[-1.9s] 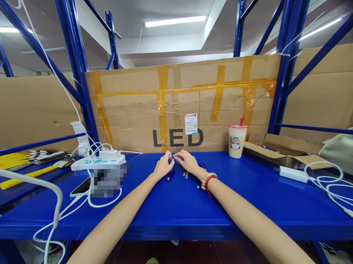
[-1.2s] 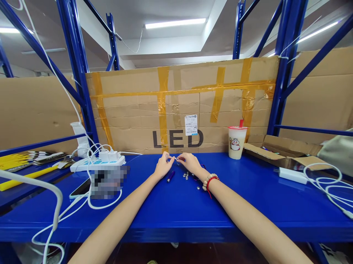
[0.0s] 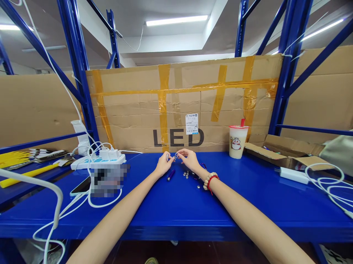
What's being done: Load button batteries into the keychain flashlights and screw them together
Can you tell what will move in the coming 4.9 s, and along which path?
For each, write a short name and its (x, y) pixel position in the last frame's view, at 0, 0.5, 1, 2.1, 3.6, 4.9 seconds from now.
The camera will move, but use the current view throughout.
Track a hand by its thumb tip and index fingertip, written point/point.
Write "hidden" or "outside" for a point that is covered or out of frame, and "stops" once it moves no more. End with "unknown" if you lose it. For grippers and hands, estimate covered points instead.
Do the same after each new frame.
right hand: (177, 153)/(176, 154) (176, 154)/(176, 154) (176, 154)/(177, 155) (174, 160)/(173, 158) (176, 157)/(175, 156) (173, 163)/(175, 164)

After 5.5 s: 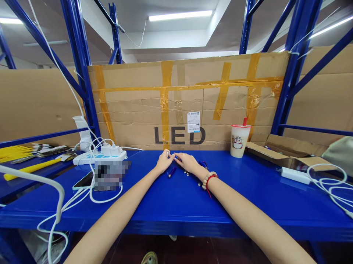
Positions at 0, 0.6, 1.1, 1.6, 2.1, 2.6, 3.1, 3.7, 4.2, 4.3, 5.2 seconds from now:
right hand: (175, 159)/(174, 155) (174, 159)/(175, 157) (174, 161)/(176, 161) (176, 157)/(176, 157) (175, 156)/(173, 156) (175, 154)/(173, 154) (176, 155)/(175, 155) (178, 159)/(181, 159) (175, 163)/(179, 162) stops

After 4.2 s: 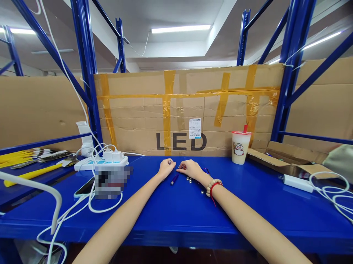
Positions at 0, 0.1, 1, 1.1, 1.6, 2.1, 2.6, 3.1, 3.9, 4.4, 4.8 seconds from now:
left hand: (176, 160)/(174, 165) (178, 162)/(175, 167) (178, 164)/(173, 168) (178, 164)/(173, 168) (177, 162)/(171, 169) (176, 163)/(171, 168) (176, 157)/(172, 163) (178, 163)/(175, 164) (179, 166)/(180, 166) (180, 165)/(181, 163) (179, 162)/(182, 159)
right hand: (177, 169)/(181, 169) (177, 169)/(181, 169) (177, 168)/(180, 167) (177, 168)/(180, 166) (179, 162)/(180, 160) (179, 163)/(179, 163) (177, 161)/(178, 161) (179, 156)/(178, 157) (181, 163)/(183, 165) (181, 162)/(183, 164) (180, 158)/(182, 162)

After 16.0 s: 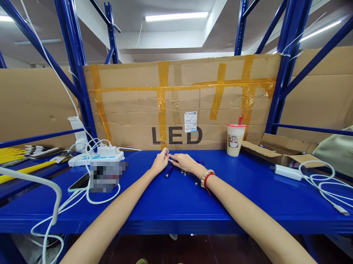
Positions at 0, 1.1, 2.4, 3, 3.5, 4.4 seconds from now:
flashlight end cap with metal keychain clip: (171, 158) (173, 148) stops
right hand: (171, 162)/(172, 161) (175, 150)/(173, 150) stops

